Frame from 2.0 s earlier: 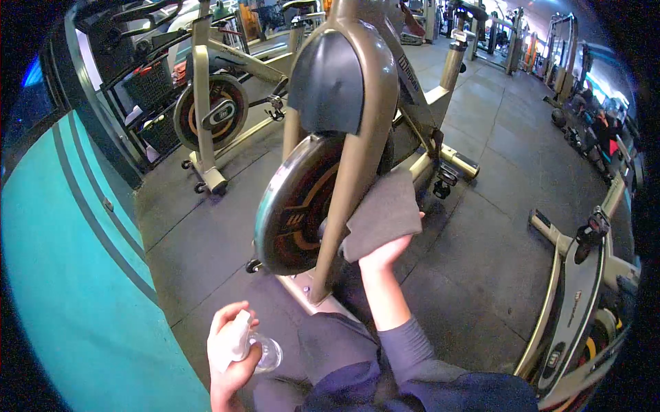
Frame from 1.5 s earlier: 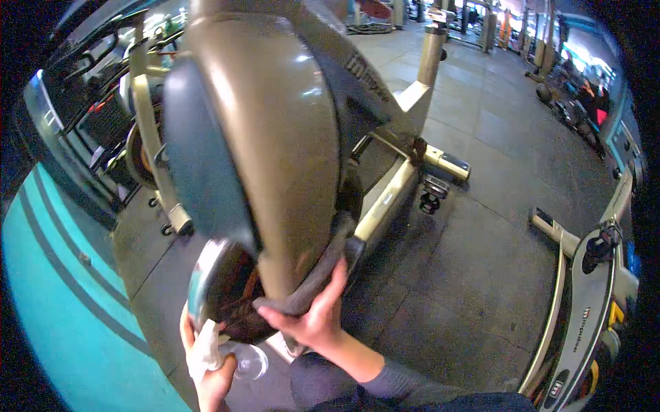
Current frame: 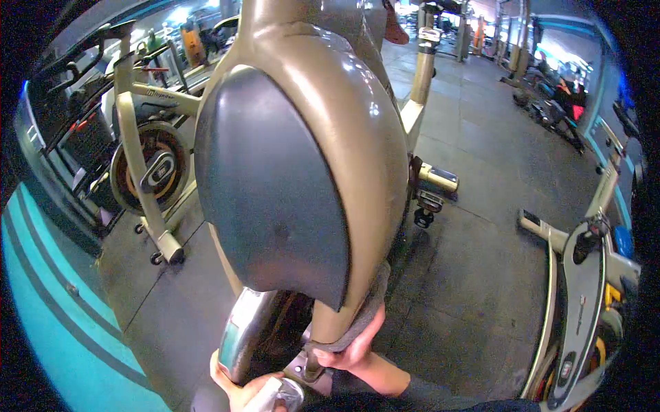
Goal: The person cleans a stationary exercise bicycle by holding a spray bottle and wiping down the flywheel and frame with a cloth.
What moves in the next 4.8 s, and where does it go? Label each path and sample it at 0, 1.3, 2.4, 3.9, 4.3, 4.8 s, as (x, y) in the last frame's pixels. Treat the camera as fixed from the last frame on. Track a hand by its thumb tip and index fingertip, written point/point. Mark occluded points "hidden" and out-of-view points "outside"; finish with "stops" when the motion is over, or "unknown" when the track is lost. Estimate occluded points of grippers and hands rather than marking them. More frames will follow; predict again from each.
clear spray bottle with white trigger: (276, 394) outside (267, 405) (259, 406) (173, 375) (154, 306)
gray cleaning cloth: (363, 314) hidden (370, 327) (354, 334) hidden hidden
left hand: (280, 403)/(277, 374) outside/(254, 406) (278, 405)/(280, 392) outside/(276, 398) (168, 389)/(188, 385) (152, 318)/(158, 317)
right hand: (307, 358)/(370, 294) (381, 340)/(379, 306) (339, 331)/(406, 299) (312, 345)/(382, 293) (391, 310)/(376, 284) (405, 317)/(402, 290)

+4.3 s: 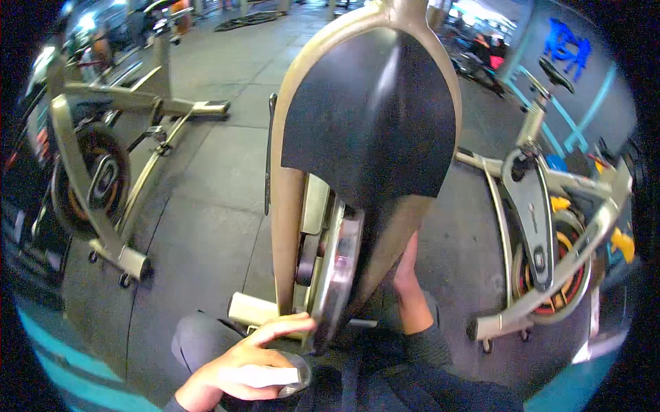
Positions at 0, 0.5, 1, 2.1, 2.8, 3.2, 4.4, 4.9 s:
clear spray bottle with white trigger: (276, 377) (196, 317) (209, 312) (231, 321) (207, 349) (190, 345) outside outside
left hand: (284, 397)/(298, 376) (198, 334)/(210, 326) (216, 326)/(236, 306) (232, 335)/(251, 332) (211, 361)/(229, 350) (194, 348)/(205, 335) outside outside
right hand: (416, 221)/(390, 209) (426, 223)/(410, 208) (429, 211)/(407, 194) (422, 239)/(398, 226) (423, 220)/(403, 201) (427, 212)/(408, 199) (418, 209)/(397, 192) (431, 286)/(426, 275)

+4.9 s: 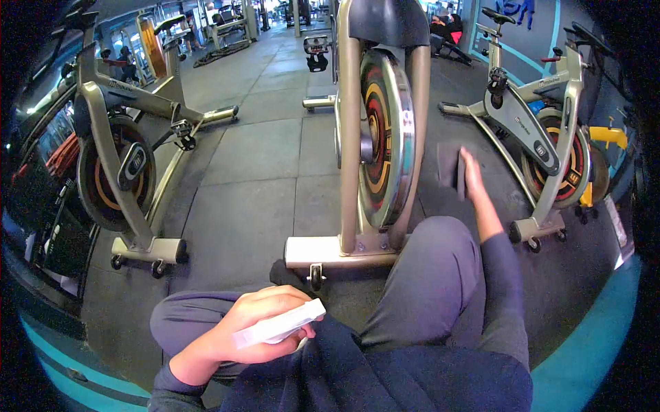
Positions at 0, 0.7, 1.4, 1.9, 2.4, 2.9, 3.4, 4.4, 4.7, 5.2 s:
clear spray bottle with white trigger: (283, 328) (192, 291) (220, 281) (279, 292) (250, 295) (264, 200) (251, 204) (270, 231) (292, 184) (273, 197)
gray cleaning cloth: (450, 168) (373, 278) (381, 260) (387, 257) (382, 259) (381, 246) (376, 254) (381, 225) (506, 183) (384, 203)
left hand: (299, 338)/(314, 322) (205, 301)/(211, 280) (241, 289)/(250, 229) (307, 290)/(316, 212) (270, 289)/(283, 208) (283, 207)/(301, 144) (270, 203)/(282, 153) (281, 238)/(309, 174) (298, 197)/(332, 141) (281, 202)/(285, 116)
right hand: (461, 148)/(453, 153) (392, 247)/(380, 250) (402, 250)/(387, 251) (403, 255)/(386, 257) (394, 258)/(377, 258) (394, 251)/(382, 251) (390, 252)/(380, 253) (397, 234)/(387, 220) (523, 179)/(513, 167) (397, 216)/(395, 194)

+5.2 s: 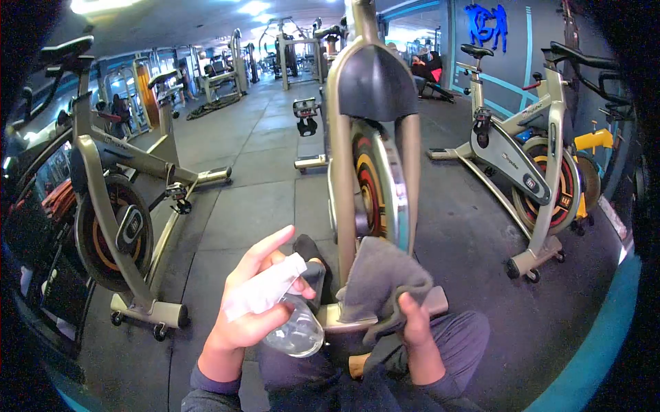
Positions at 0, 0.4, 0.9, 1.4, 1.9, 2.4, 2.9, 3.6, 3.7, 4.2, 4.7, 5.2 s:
clear spray bottle with white trigger: (280, 307) (389, 323) (360, 345) (332, 296) (322, 250) (334, 251) (326, 254) (315, 266) (314, 269) (325, 268) (314, 268) (324, 272)
gray cleaning cloth: (382, 283) (343, 372) (345, 381) (361, 338) (390, 301) (399, 308) (400, 299) (343, 118) (339, 124) (351, 237) (335, 134) (354, 247)
left hand: (289, 312)/(284, 225) (400, 313)/(400, 242) (379, 347)/(372, 302) (344, 295)/(346, 245) (335, 257)/(331, 230) (344, 254)/(338, 218) (339, 258)/(334, 236) (328, 272)/(325, 243) (328, 276)/(326, 246) (337, 279)/(338, 252) (326, 280)/(328, 249) (336, 284)/(338, 259)
right hand: (395, 296)/(392, 272) (388, 328)/(355, 325) (373, 341)/(346, 343) (377, 325)/(351, 321) (417, 324)/(384, 314) (413, 316)/(384, 303) (403, 308)/(381, 292) (306, 141)/(332, 108) (312, 146)/(332, 117) (331, 256)/(336, 236) (326, 144)/(344, 117) (332, 265)/(338, 248)

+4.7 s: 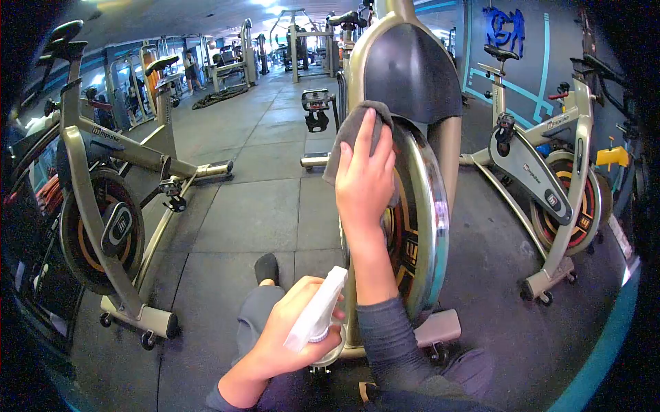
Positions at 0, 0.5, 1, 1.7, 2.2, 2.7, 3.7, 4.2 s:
clear spray bottle with white trigger: (322, 317) (333, 321) (337, 322) (339, 317) (328, 317) (327, 313) (336, 314) (335, 327)
gray cleaning cloth: (357, 134) (368, 273) (359, 145) (369, 290) (355, 145) (362, 282) (365, 310) (362, 286)
left hand: (337, 332)/(341, 294) (348, 336)/(353, 305) (348, 337)/(355, 297) (353, 329)/(357, 298) (343, 329)/(345, 297) (343, 325)/(345, 290) (352, 328)/(353, 295) (352, 342)/(356, 300)
right hand: (344, 146)/(370, 113) (340, 292)/(348, 273) (346, 142)/(377, 114) (341, 311)/(348, 296) (343, 153)/(361, 117) (342, 298)/(351, 282) (341, 324)/(364, 305) (343, 293)/(375, 271)

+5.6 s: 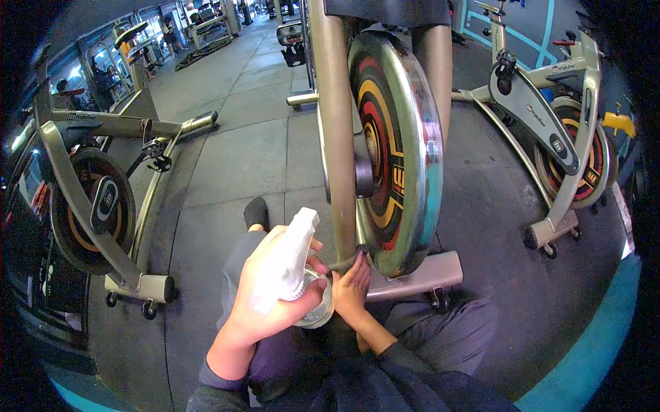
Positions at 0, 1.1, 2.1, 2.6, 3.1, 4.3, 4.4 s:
gray cleaning cloth: (351, 259) (346, 223) (334, 97) (339, 117) (351, 245) (344, 147) (348, 183)
left hand: (321, 287)/(318, 243) (321, 288)/(317, 245) (313, 285)/(308, 243) (308, 289)/(305, 225) (309, 287)/(308, 226) (314, 294)/(314, 248) (314, 295)/(313, 249)
right hand: (331, 271)/(361, 250) (330, 237)/(344, 215) (315, 117)/(323, 78) (315, 146)/(327, 106) (334, 264)/(333, 248) (319, 166)/(325, 134) (324, 201)/(328, 176)

